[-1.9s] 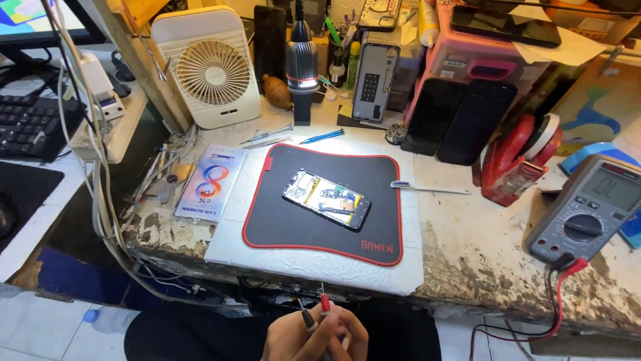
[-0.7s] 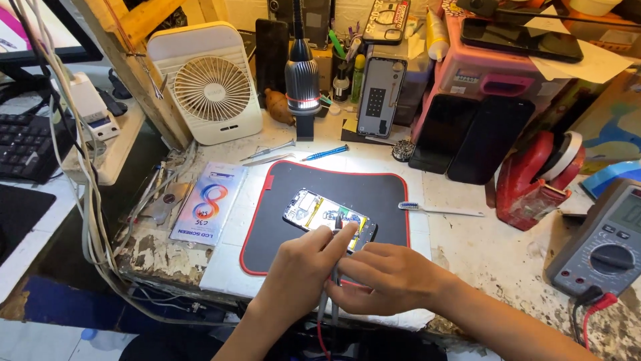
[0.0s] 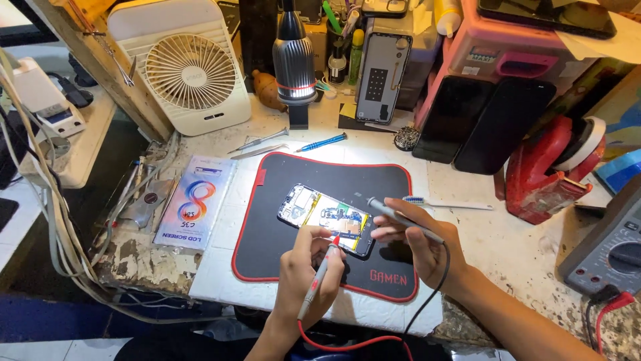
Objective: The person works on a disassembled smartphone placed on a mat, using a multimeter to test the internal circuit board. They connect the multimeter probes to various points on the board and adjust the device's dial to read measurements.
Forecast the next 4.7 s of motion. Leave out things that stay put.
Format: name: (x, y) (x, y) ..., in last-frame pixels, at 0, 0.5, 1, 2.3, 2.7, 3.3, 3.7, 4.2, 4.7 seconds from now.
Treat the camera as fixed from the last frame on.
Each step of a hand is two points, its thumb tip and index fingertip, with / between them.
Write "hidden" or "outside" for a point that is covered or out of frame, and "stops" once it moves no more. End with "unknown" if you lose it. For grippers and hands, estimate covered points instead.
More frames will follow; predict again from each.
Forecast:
black-tipped multimeter probe: (403, 220) (405, 228) (408, 256) (407, 259) (406, 259) (401, 258) (417, 252) (399, 268) (398, 269)
left hand: (334, 251)/(332, 240) (338, 251)/(334, 260) (338, 254)/(331, 265) (339, 254)/(332, 265) (338, 254)/(331, 265) (336, 252)/(333, 260) (338, 253)/(334, 257) (340, 260)/(341, 250) (340, 261)/(340, 250)
right hand: (412, 232)/(389, 202) (402, 220)/(376, 212) (386, 239)/(367, 239) (382, 243)/(364, 242) (383, 244)/(364, 243) (384, 246)/(366, 243) (394, 234)/(377, 222) (378, 258)/(358, 243) (377, 258)/(358, 244)

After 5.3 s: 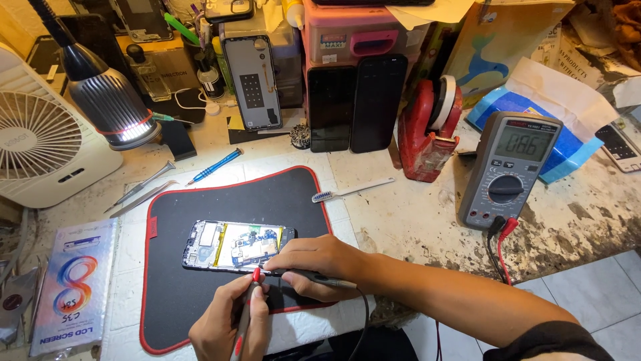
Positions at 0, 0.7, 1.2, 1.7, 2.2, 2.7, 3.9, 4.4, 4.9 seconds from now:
red-tipped multimeter probe: (246, 314) (245, 312) (245, 312) (243, 312) (234, 313) (236, 300) (238, 308) (237, 314) (237, 318)
black-tipped multimeter probe: (314, 278) (314, 278) (315, 278) (312, 279) (498, 295) (525, 241) (500, 230) stops
left hand: (256, 291)/(255, 280) (257, 287)/(251, 277) (258, 288)/(252, 276) (255, 287)/(249, 274) (242, 287)/(239, 273) (252, 286)/(247, 272) (252, 286)/(251, 271) (247, 285)/(251, 273) (246, 288)/(250, 276)
right hand: (289, 277)/(267, 268) (288, 277)/(269, 268) (290, 276)/(268, 268) (290, 277)/(266, 271) (490, 235)/(474, 231) (526, 210)/(539, 177) (500, 202)/(505, 172) stops

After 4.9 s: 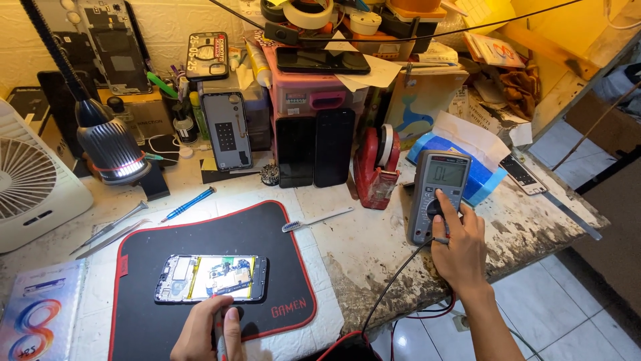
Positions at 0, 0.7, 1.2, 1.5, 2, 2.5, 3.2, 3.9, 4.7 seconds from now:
red-tipped multimeter probe: (219, 339) (219, 336) (220, 336) (220, 337) (207, 343) (212, 336) stops
black-tipped multimeter probe: (441, 240) (433, 238) (434, 238) (436, 256) (354, 265) (276, 310) (277, 302) (274, 305) (276, 308)
left hand: (229, 307)/(232, 298) (229, 307)/(231, 296) (230, 306)/(233, 298) (227, 308)/(233, 300) (217, 310)/(212, 296) (224, 315)/(222, 298) (227, 316)/(224, 298) (223, 319)/(220, 307) (226, 320)/(227, 309)
right hand: (440, 219)/(439, 193) (435, 219)/(430, 192) (438, 222)/(429, 193) (435, 228)/(428, 210) (339, 246)/(324, 227) (266, 313)/(252, 301) (265, 311)/(253, 296) (262, 317)/(250, 299) (265, 320)/(251, 302)

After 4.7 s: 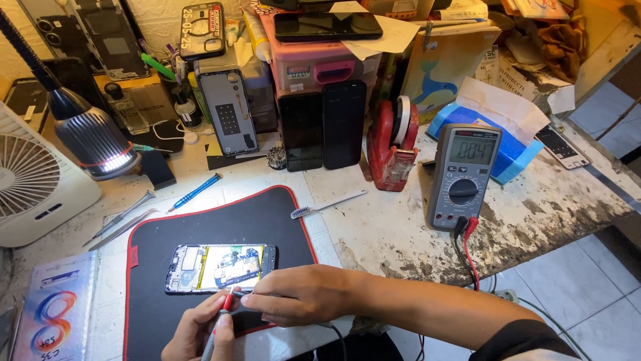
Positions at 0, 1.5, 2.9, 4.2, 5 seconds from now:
red-tipped multimeter probe: (217, 329) (236, 339) (232, 326) (231, 327) (231, 338)
black-tipped multimeter probe: (275, 305) (311, 289) (302, 295) stops
left hand: (228, 313)/(229, 302) (245, 306)/(240, 300) (241, 299)/(237, 297) (242, 301)/(236, 299) (237, 306)/(237, 307)
right hand: (265, 316)/(247, 301) (287, 282)/(273, 276) (281, 285)/(265, 282) (281, 284)/(264, 283) (286, 281)/(268, 279)

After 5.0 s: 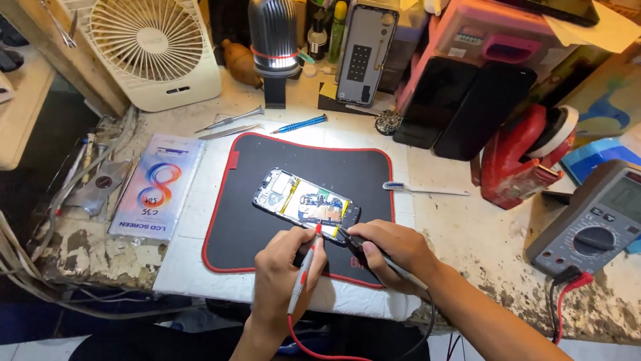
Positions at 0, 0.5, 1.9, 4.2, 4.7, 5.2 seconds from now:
black-tipped multimeter probe: (381, 259) (380, 259) (383, 263) (292, 221) (218, 234) (284, 257)
left hand: (320, 243)/(318, 244) (319, 242)/(316, 244) (319, 242)/(316, 246) (291, 243)/(287, 208) (226, 234)/(238, 209) (295, 248)/(298, 233)

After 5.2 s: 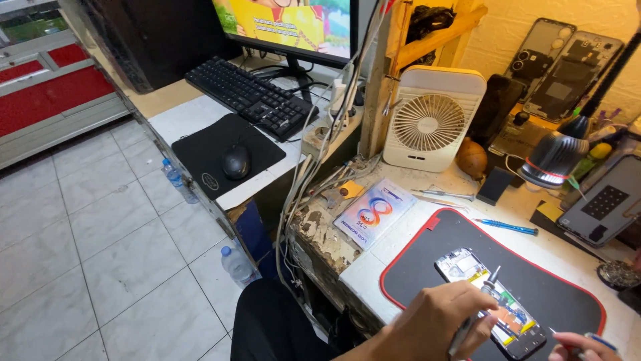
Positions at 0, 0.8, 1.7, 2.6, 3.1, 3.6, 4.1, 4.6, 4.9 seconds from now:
black-tipped multimeter probe: (474, 316) (456, 310) (455, 323) (447, 324) (448, 323) (448, 321) (444, 321) (444, 316) (441, 315)
left hand: (493, 315)/(495, 306) (497, 301)/(499, 285) (490, 337)/(482, 318) (491, 349)/(486, 325) (492, 348)/(487, 321) (495, 344)/(482, 318) (491, 343)/(481, 320) (478, 322)/(473, 309) (476, 323)/(470, 310)

